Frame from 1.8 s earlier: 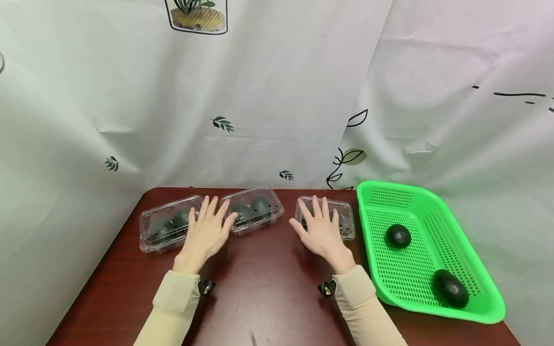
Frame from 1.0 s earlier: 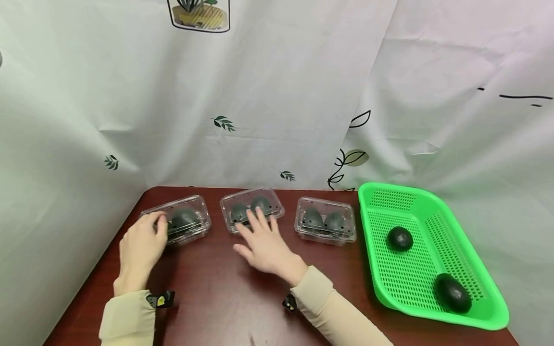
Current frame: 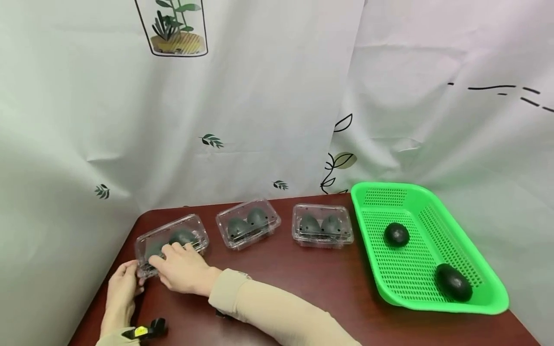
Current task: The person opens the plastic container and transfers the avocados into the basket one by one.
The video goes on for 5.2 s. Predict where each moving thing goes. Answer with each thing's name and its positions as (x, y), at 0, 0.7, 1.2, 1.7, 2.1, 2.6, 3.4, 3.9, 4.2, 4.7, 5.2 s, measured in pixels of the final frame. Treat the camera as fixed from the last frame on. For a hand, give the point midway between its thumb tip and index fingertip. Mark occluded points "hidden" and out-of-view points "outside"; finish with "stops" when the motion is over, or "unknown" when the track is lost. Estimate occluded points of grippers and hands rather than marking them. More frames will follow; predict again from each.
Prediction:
right hand: (150, 274) (135, 283) (133, 272) (142, 274) (180, 255) (184, 245) (170, 204) (175, 189) (175, 190) (170, 193) (153, 230)

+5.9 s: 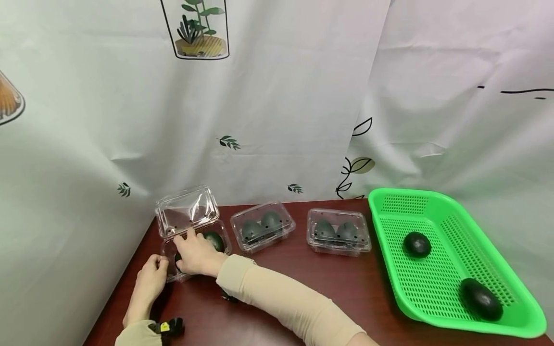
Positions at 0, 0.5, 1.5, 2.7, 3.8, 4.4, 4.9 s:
dark green avocado: (185, 259) (179, 259) (179, 254) (240, 223) (373, 193) (403, 212) (393, 213)
right hand: (170, 257) (167, 263) (164, 258) (232, 237) (367, 200) (398, 214) (388, 213)

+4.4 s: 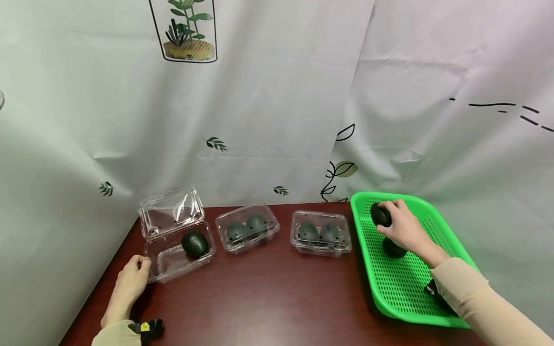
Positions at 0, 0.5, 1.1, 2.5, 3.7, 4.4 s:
dark green avocado: (381, 214) (373, 215) (370, 221) stops
right hand: (377, 216) (368, 215) (365, 222) (354, 187) (210, 223) (182, 234)

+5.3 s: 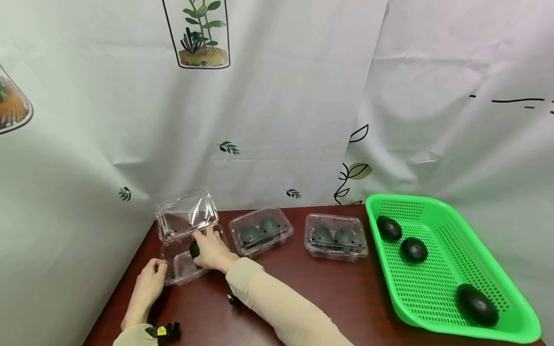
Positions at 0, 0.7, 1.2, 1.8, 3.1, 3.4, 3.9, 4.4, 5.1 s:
dark green avocado: (200, 248) (196, 250) (197, 249) (213, 238) (332, 185) (365, 180) (405, 196) (417, 215) (416, 221)
right hand: (187, 252) (183, 254) (186, 253) (202, 242) (325, 191) (358, 185) (399, 199) (410, 219) (411, 222)

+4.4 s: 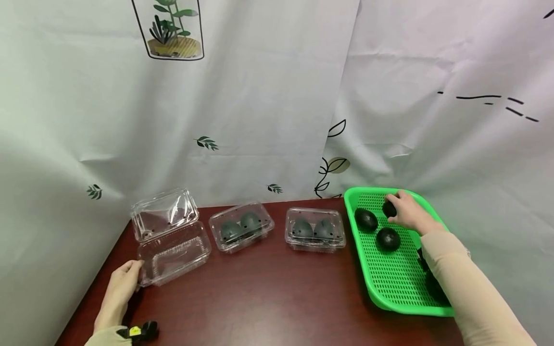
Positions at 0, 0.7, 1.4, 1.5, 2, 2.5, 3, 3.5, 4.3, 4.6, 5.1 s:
clear plastic clamshell container: (170, 239) (169, 239) (169, 239) (169, 239) (170, 239) (168, 238) (166, 239) (162, 244) stops
dark green avocado: (391, 208) (390, 214) (393, 216) (393, 215) (394, 216) (397, 217) stops
left hand: (133, 270) (133, 270) (131, 270) (132, 271) (132, 270) (131, 269) (125, 267) (110, 266) (169, 227) (200, 221) (202, 228)
right hand: (385, 211) (386, 214) (389, 214) (389, 215) (387, 213) (382, 200) (354, 189) (308, 192) (242, 221) (227, 233) (219, 246)

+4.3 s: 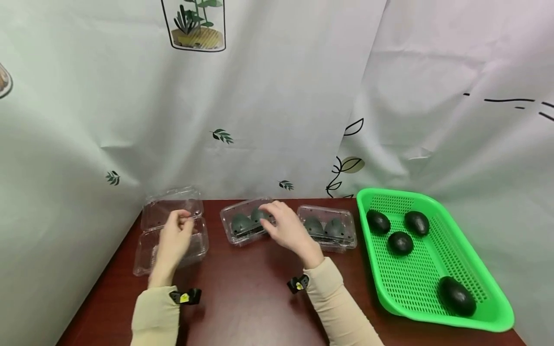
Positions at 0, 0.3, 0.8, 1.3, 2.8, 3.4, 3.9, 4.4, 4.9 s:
left hand: (183, 217) (212, 214) (214, 221) (220, 230) (223, 230) (226, 231) (227, 232) (227, 232) (231, 236)
right hand: (254, 216) (239, 227) (230, 239) (228, 245) (232, 238) (232, 242) (236, 241) stops

